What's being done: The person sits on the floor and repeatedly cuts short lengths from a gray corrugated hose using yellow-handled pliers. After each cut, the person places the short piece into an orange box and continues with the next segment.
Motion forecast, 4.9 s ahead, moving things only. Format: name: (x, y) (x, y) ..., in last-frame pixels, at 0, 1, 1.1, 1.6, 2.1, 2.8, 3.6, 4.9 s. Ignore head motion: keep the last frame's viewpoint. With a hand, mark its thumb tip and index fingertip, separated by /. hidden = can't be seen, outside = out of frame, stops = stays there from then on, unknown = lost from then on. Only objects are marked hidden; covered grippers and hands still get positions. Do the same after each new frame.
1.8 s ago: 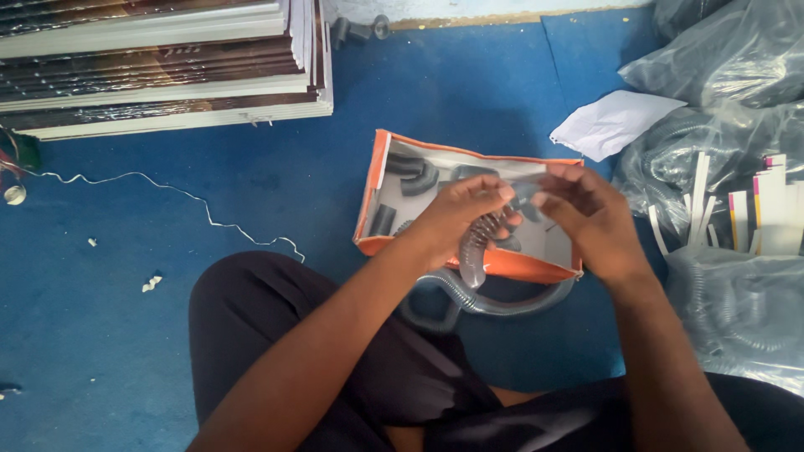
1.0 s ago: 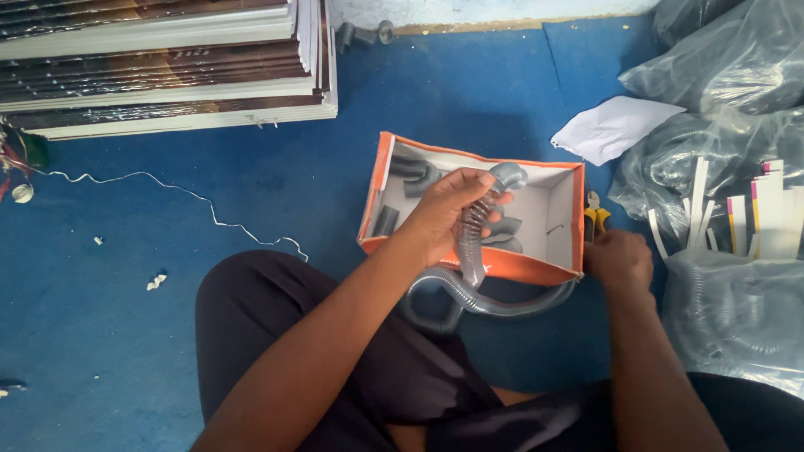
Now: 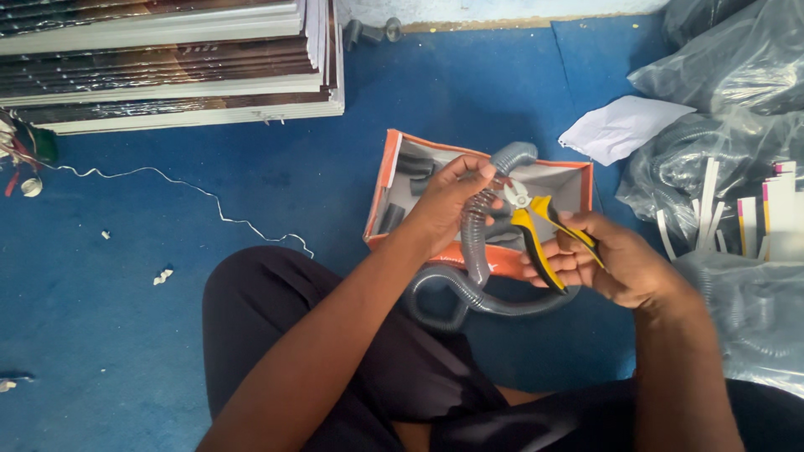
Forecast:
yellow-handled pliers: (538, 223) (523, 232) (522, 232) (518, 236) (556, 223) (620, 208) (615, 223) (615, 223)
long gray corrugated hose: (472, 296) (472, 295) (472, 295) (473, 296) (473, 295) (475, 293) (478, 293) (474, 271)
left hand: (489, 166)/(494, 172) (479, 177)/(482, 181) (477, 178)/(480, 182) (479, 178)/(480, 183) (472, 183)/(479, 179) (478, 180)/(485, 187) (462, 254)/(466, 242) (504, 176)/(517, 158)
right hand: (567, 213)/(532, 250) (550, 199)/(549, 253) (543, 200)/(546, 250) (537, 213)/(514, 251) (577, 204)/(547, 238) (614, 219)/(622, 235) (589, 268)/(595, 282) (545, 233)/(541, 219)

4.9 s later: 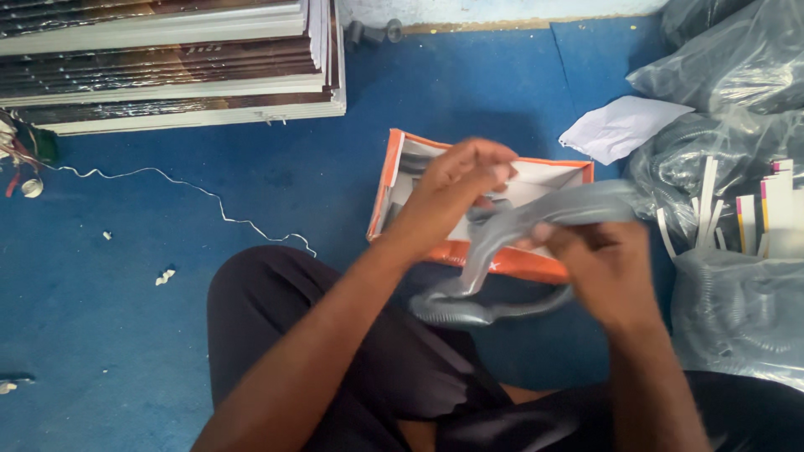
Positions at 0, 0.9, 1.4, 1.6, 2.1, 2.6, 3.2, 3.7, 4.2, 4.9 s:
long gray corrugated hose: (475, 270) (412, 262) (409, 270) (410, 270) (421, 278) (422, 275) (418, 278) (416, 288) stops
left hand: (504, 175)/(516, 157) (474, 233)/(473, 212) (506, 200)/(509, 195) (501, 184)/(495, 200) (530, 218)/(525, 196) (524, 217)/(524, 198) (517, 215)/(523, 203) (527, 215)/(523, 213) (511, 213)/(522, 207) (516, 211)/(511, 209)
right hand: (545, 231)/(541, 218) (518, 237)/(509, 222) (505, 224)/(521, 192) (528, 211)/(546, 183) (551, 221)/(545, 209) (542, 225)/(538, 216) (557, 208)/(549, 205) (547, 213)/(543, 214) (556, 209)/(546, 214) (522, 233)/(539, 189)

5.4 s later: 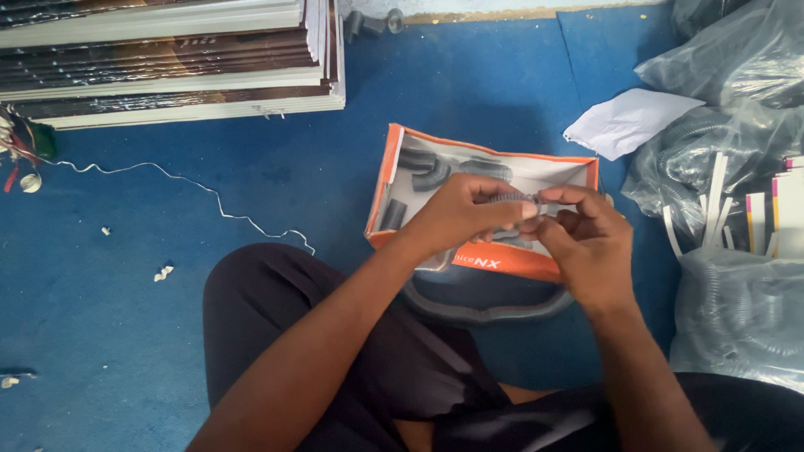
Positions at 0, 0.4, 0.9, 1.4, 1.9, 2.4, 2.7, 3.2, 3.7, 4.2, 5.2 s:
right hand: (541, 221)/(541, 195) (530, 227)/(535, 200) (518, 236)/(520, 206) (541, 224)/(540, 195) (518, 241)/(516, 202) (544, 223)/(541, 193) (527, 228)/(529, 195) (516, 238)/(517, 203) (537, 224)/(541, 197) (524, 231)/(530, 198) (539, 222)/(544, 196)

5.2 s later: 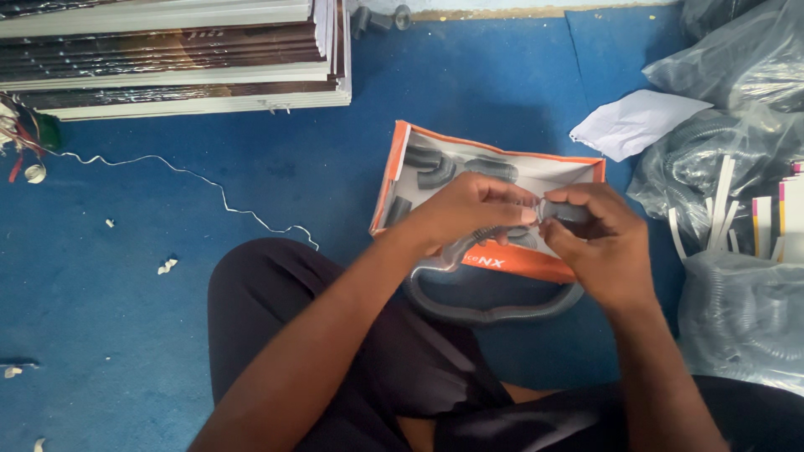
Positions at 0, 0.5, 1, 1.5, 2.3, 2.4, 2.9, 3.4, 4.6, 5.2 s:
left hand: (529, 215)/(536, 209) (521, 213)/(523, 212) (531, 221)/(531, 220) (520, 217)/(534, 201) (532, 220)/(537, 202) (530, 217)/(538, 196) (514, 216)/(527, 195) (530, 220)/(535, 207) (516, 226)/(524, 208) (507, 225)/(525, 198)
right hand: (545, 222)/(551, 197) (529, 235)/(530, 199) (531, 232)/(532, 203) (544, 227)/(545, 200) (538, 226)/(544, 202) (545, 223)/(551, 199) (526, 233)/(529, 195) (529, 232)/(535, 205) (518, 238)/(518, 208) (533, 233)/(530, 205)

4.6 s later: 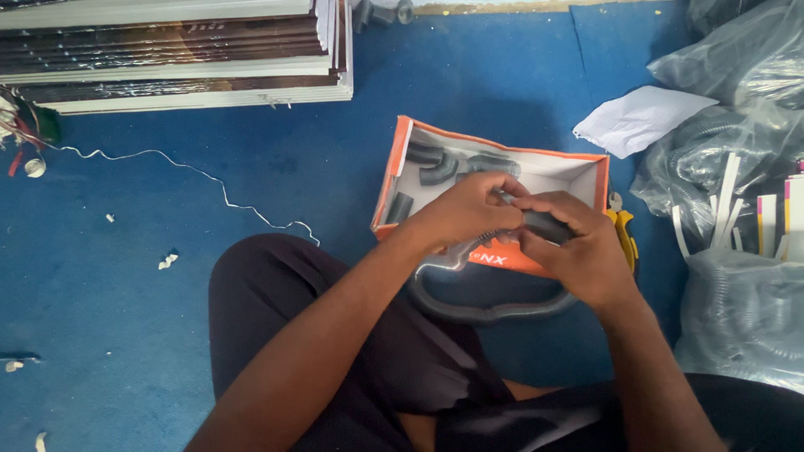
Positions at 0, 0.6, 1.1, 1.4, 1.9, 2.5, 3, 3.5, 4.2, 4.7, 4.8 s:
right hand: (520, 235)/(521, 204) (535, 230)/(533, 201) (513, 244)/(513, 203) (524, 235)/(526, 207) (539, 228)/(538, 200) (517, 243)/(513, 198) (528, 239)/(524, 208) (535, 230)/(536, 199) (516, 238)/(516, 202) (541, 229)/(540, 201) (541, 229)/(539, 200)

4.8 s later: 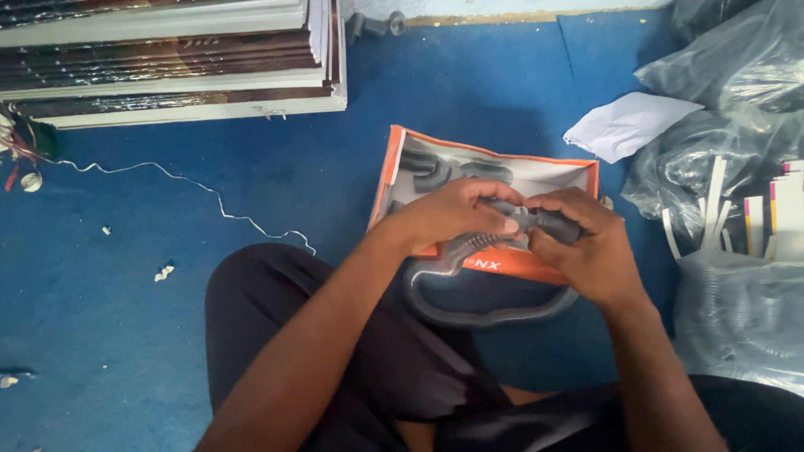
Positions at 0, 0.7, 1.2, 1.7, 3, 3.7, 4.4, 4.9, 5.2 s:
yellow-handled pliers: (608, 203) (608, 203) (608, 203) (608, 203) (609, 226) (680, 174) (519, 242) (519, 238) (507, 245)
left hand: (513, 229)/(526, 207) (506, 224)/(517, 204) (526, 217)/(515, 211) (517, 206)/(521, 207) (485, 172)/(489, 174) (480, 161)/(484, 163) (484, 162)/(486, 164) (480, 162)/(485, 166) (490, 167)/(479, 177)
right hand: (534, 234)/(532, 205) (513, 243)/(513, 206) (524, 225)/(534, 198) (534, 215)/(544, 183) (593, 239)/(613, 251) (718, 184)/(690, 230) (563, 221)/(514, 240) (558, 223)/(518, 248) (554, 216)/(523, 251)

